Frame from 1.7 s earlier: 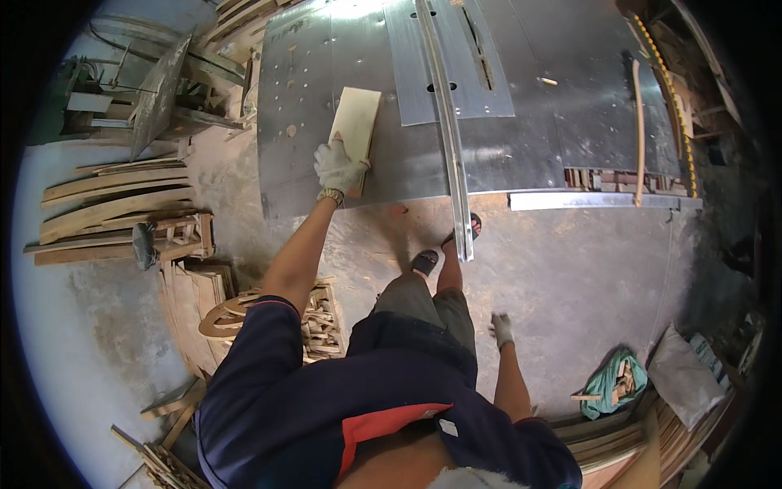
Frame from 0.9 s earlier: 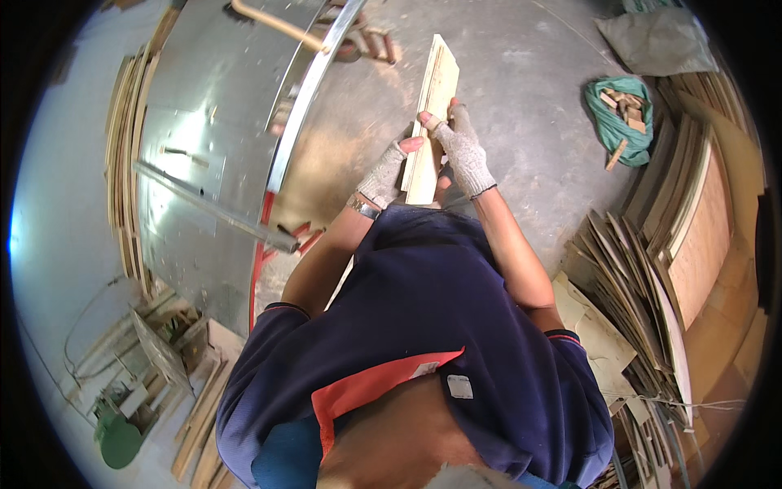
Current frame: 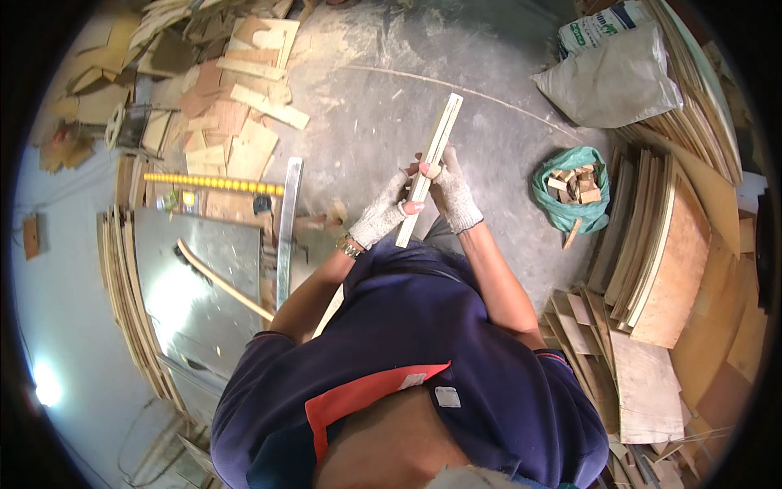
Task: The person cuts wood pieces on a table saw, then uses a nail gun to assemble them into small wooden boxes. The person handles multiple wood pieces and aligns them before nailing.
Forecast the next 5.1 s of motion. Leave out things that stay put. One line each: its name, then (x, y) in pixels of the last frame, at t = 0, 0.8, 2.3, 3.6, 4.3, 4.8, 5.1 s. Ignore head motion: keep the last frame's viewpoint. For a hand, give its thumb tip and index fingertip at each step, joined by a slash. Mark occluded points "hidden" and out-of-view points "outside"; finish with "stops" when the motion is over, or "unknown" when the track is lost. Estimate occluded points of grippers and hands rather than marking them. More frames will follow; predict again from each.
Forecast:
light plywood board: (431, 165) outside outside outside outside outside outside
left hand: (423, 207)/(419, 171) outside outside outside outside outside outside
right hand: (422, 167)/(433, 145) outside outside outside outside outside outside

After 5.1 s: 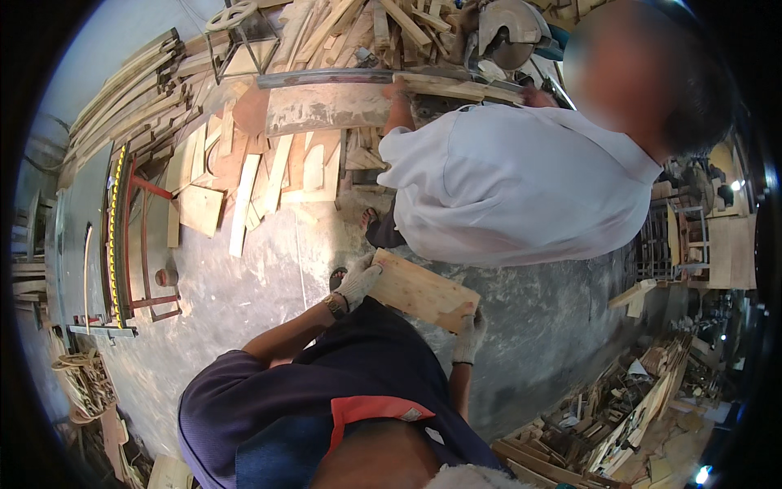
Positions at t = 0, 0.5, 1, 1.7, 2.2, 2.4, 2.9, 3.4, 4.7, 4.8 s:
light plywood board: (424, 291) (410, 292) (401, 293) (392, 293) (449, 296) (466, 319) (490, 338) (490, 343) (503, 338) (503, 337)
left hand: (383, 263)/(386, 261) (370, 264)/(375, 260) (361, 265)/(365, 261) (353, 265)/(358, 262) (408, 264)/(411, 263) (428, 282)/(429, 278) (474, 295)/(468, 293) (472, 302)/(467, 301) (490, 316)/(466, 300) (492, 314)/(469, 298)
right hand: (470, 306)/(463, 306) (459, 307)/(453, 305) (451, 312)/(447, 308) (442, 311)/(437, 309) (489, 318)/(491, 314) (507, 343)/(502, 341) (522, 363)/(512, 362) (526, 361)/(514, 361) (532, 348)/(521, 342) (533, 347)/(522, 341)

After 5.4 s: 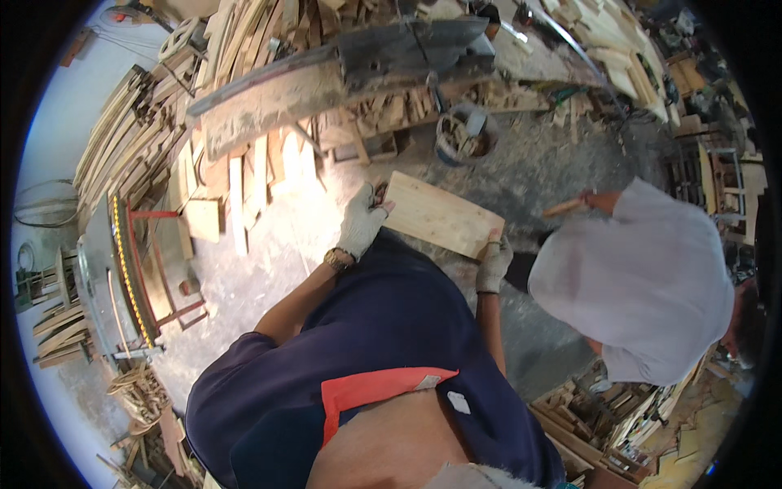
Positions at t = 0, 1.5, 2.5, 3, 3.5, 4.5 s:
light plywood board: (442, 215) (429, 20) (431, 25) (431, 29) (402, 40) (404, 45)
teal miter saw head: outside outside outside outside (463, 11) (468, 16)
left hand: (392, 200)/(387, 190) (403, 28)/(386, 23) (408, 42)/(400, 26) (407, 47)/(398, 31) (396, 58)/(385, 46) (398, 61)/(388, 50)
right hand: (497, 229)/(494, 228) (464, 20)/(469, 19) (477, 38)/(472, 25) outside (466, 18)/(475, 17) (467, 25)/(473, 26)

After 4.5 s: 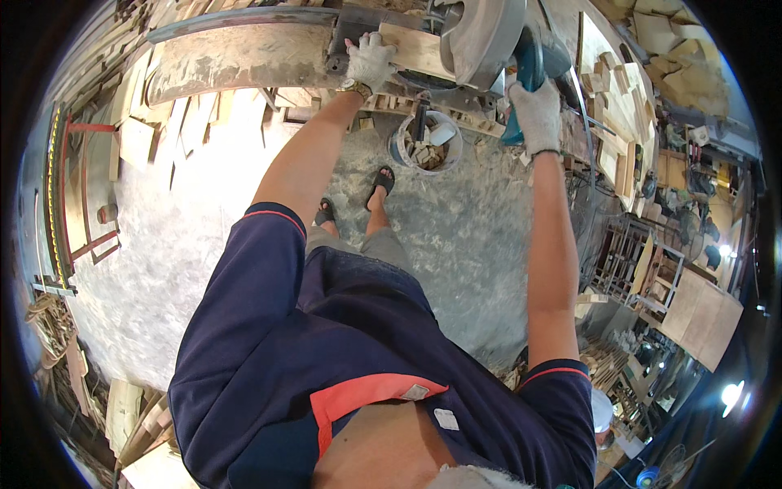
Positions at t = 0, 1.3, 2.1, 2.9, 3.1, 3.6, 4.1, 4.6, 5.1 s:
light plywood board: (415, 51) (444, 55) (415, 47) (410, 49) (409, 47) (410, 47) (411, 48) (413, 42) (446, 45)
teal miter saw head: (503, 43) (518, 60) (499, 55) (491, 54) (488, 53) (489, 56) (486, 59) (483, 53) (543, 2)
left hand: (398, 68)/(393, 49) (409, 66)/(403, 43) (400, 64)/(394, 45) (392, 65)/(386, 51) (391, 64)/(385, 49) (392, 62)/(388, 45) (394, 60)/(392, 40) (401, 59)/(400, 34) (436, 69)/(428, 45)
right hand: (511, 86)/(517, 88) (551, 59)/(552, 73) (506, 88)/(516, 88) (493, 94)/(501, 94) (490, 95)/(500, 94) (485, 97)/(497, 93) (483, 97)/(494, 94) (480, 98)/(496, 92) (623, 15)/(615, 23)

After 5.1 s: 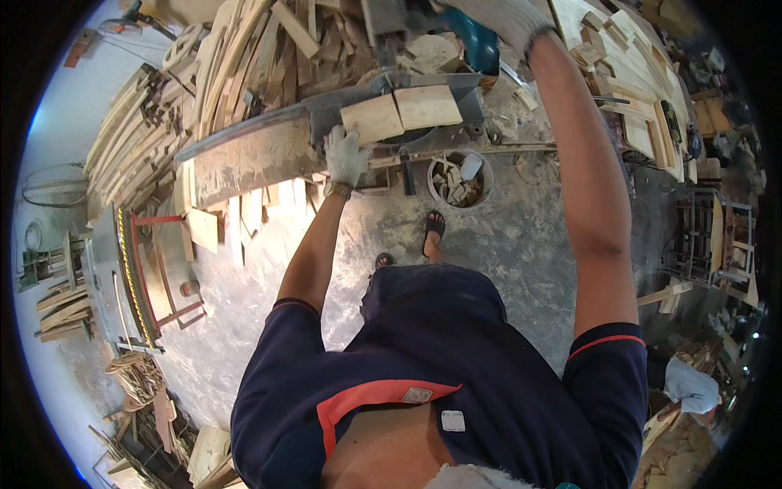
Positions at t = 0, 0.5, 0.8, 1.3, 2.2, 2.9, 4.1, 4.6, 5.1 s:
light plywood board: (371, 120) (396, 97) (405, 102) (547, 150) (686, 239) (707, 192) (709, 176) (704, 166) (697, 158)
small pale plywood panel: hidden hidden hidden hidden hidden (711, 216) (720, 204) (721, 193) (711, 171)
square plywood offcut: (428, 106) (435, 94) (447, 93) (556, 90) stops
teal miter saw head: (440, 22) outside stops
left hand: (372, 145)/(356, 127) (390, 123)/(383, 76) (404, 123)/(389, 80) (558, 176)/(541, 131) (687, 248)/(685, 234) (712, 195)/(705, 192) (714, 180)/(706, 180) (709, 171)/(701, 162) (704, 164)/(693, 159)
right hand: outside/(453, 12) (462, 96)/(480, 99) (494, 88)/(490, 93) (599, 126)/(591, 128) (690, 245)/(684, 238) (715, 222)/(709, 211) (724, 211)/(718, 199) (724, 201)/(720, 188) (717, 171)/(708, 164)

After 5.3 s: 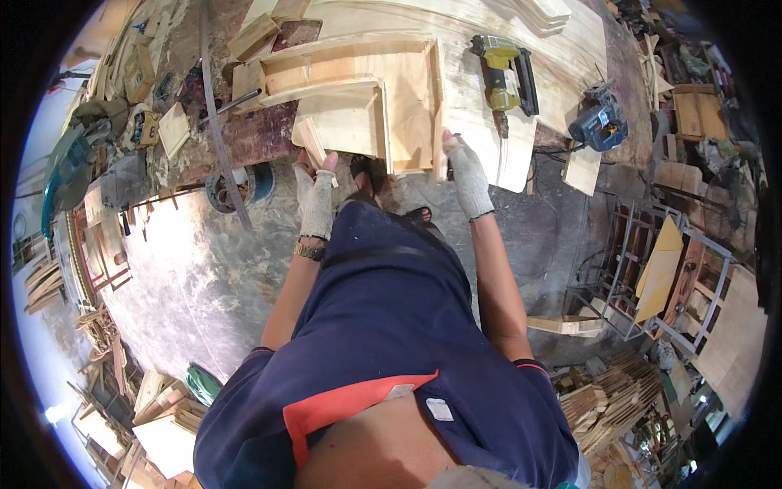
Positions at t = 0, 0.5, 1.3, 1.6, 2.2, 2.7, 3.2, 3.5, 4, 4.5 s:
light plywood board: (312, 143) (316, 89) (332, 99) stops
small pale plywood panel: (440, 144) (388, 108) (420, 122) (422, 120) (421, 114) (424, 111) (432, 117) (426, 123) stops
left hand: (333, 155)/(304, 151) (324, 110)/(293, 83) (399, 140)/(395, 145) (398, 131)/(395, 138) (399, 129)/(394, 135) (408, 105)/(406, 91) (432, 115)/(424, 91) (429, 112)/(420, 95) (428, 101)/(417, 89) (429, 108)/(420, 90)
right hand: (448, 133)/(443, 136) (402, 120)/(427, 113) (448, 142)/(454, 152) (453, 139)/(449, 146) (453, 134)/(449, 137) (460, 139)/(462, 137) (462, 139)/(462, 138) (459, 141)/(459, 139) (460, 137)/(460, 137) (465, 129)/(463, 132)

